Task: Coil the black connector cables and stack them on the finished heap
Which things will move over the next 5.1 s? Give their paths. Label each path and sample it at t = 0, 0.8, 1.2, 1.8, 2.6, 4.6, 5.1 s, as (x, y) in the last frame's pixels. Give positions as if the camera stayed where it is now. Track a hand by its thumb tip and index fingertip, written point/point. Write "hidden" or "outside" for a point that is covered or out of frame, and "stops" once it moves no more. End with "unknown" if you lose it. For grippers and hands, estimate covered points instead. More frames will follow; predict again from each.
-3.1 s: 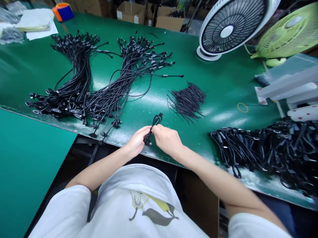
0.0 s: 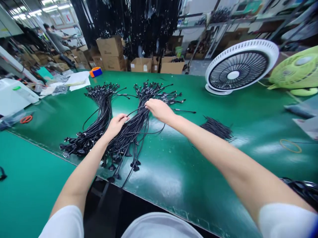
black connector cable: (137, 110) (134, 78) (109, 111) (179, 174) (172, 173) (189, 163) hidden
left hand: (127, 117)/(129, 118) (91, 142)/(92, 149) unknown
right hand: (146, 107)/(145, 109) (177, 73)/(166, 81) (207, 85)/(197, 82) (201, 171)/(198, 166) (190, 205)/(186, 203) (188, 157)/(183, 173) (182, 136)/(174, 134)

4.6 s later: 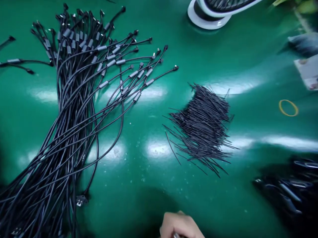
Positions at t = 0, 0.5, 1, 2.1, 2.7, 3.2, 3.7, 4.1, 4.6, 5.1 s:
black connector cable: (176, 235) hidden hidden hidden outside outside outside outside outside outside
black twist tie: hidden hidden hidden hidden hidden (176, 153) (187, 190) outside outside outside
right hand: outside (156, 155)/(140, 151) (144, 175)/(138, 170) outside (180, 161)/(185, 155) (180, 156)/(181, 151) (192, 200)/(187, 189) outside outside outside

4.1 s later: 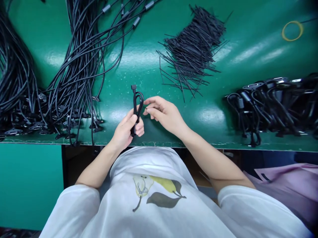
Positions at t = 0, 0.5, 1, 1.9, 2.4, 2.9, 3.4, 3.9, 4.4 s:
black connector cable: (136, 111) (124, 110) (137, 119) (142, 137) (141, 127) (148, 113) (138, 130) (150, 129) (148, 122)
black twist tie: (146, 109) (131, 118) (132, 124) hidden hidden (148, 114) hidden hidden hidden
left hand: (141, 115)/(145, 108) (127, 114)/(131, 116) (137, 127)/(142, 124) (148, 144)/(143, 142) (139, 126)/(142, 135) (143, 131)/(151, 134) (142, 137)/(152, 141) (146, 140)/(152, 127) (149, 132)/(152, 126)
right hand: (147, 111)/(145, 107) (144, 129)/(141, 128) (143, 131)/(144, 131) (148, 144)/(141, 136) (143, 131)/(146, 132) (149, 119)/(151, 126) (147, 126)/(149, 133) (145, 138)/(152, 140) (157, 132)/(154, 119)

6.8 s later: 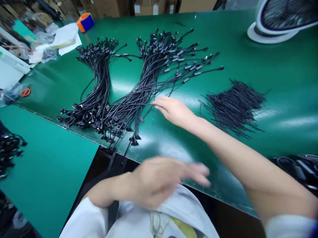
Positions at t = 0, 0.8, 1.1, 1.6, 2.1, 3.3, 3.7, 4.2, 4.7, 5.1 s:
black connector cable: (151, 104) (105, 73) (125, 51) (145, 149) (157, 124) (186, 164) (176, 149) (176, 146) (192, 170) (189, 182)
left hand: (172, 173)/(178, 165) (82, 87)/(89, 89) (78, 98)/(81, 100) (125, 127)/(128, 129) (122, 127)/(129, 129) (176, 152)/(168, 169) (158, 137)/(162, 154) (161, 136)/(166, 154) unknown
right hand: (156, 107)/(150, 105) (114, 72)/(116, 75) outside/(179, 2) (174, 151)/(172, 153) (223, 143)/(210, 135) (204, 151)/(195, 158) (175, 161)/(184, 141) (170, 162)/(185, 136) (209, 158)/(192, 152) (193, 199)/(180, 183)

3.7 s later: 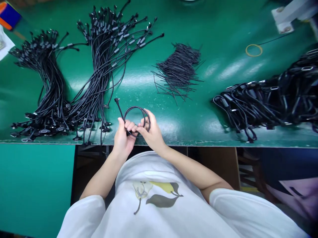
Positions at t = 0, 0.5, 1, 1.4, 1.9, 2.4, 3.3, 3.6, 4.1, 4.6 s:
black connector cable: (135, 120) (134, 117) (142, 130) (148, 141) (150, 135) (151, 135) (154, 126) (140, 116) (134, 116) (137, 116)
black twist tie: hidden hidden hidden hidden hidden hidden hidden hidden (178, 91) (185, 84)
right hand: (135, 130)/(143, 112) (131, 132)/(141, 107) (148, 115)/(142, 116) (142, 149)/(139, 144) (142, 117)/(143, 120) (149, 97)/(145, 117) (153, 87)/(149, 110) (163, 86)/(162, 87) (178, 91)/(180, 89) (185, 83)/(186, 85)

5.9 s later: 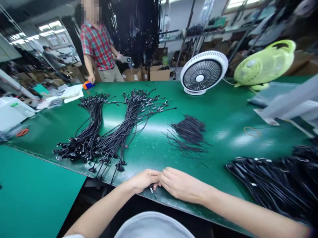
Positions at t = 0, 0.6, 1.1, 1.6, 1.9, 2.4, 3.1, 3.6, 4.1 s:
black connector cable: (153, 186) (160, 163) (165, 163) (165, 169) (176, 167) (178, 171) hidden hidden hidden
left hand: (165, 181)/(160, 185) (160, 162)/(160, 161) (162, 163)/(167, 166) (170, 166)/(170, 157) (176, 164)/(178, 158) (180, 181)/(194, 183) (278, 207)/(307, 193) outside (153, 157)/(155, 142)
right hand: (164, 184)/(165, 184) (161, 163)/(161, 169) (168, 164)/(171, 169) (168, 173)/(168, 177) (174, 174)/(170, 172) (190, 171)/(180, 165) outside outside (189, 188)/(182, 172)

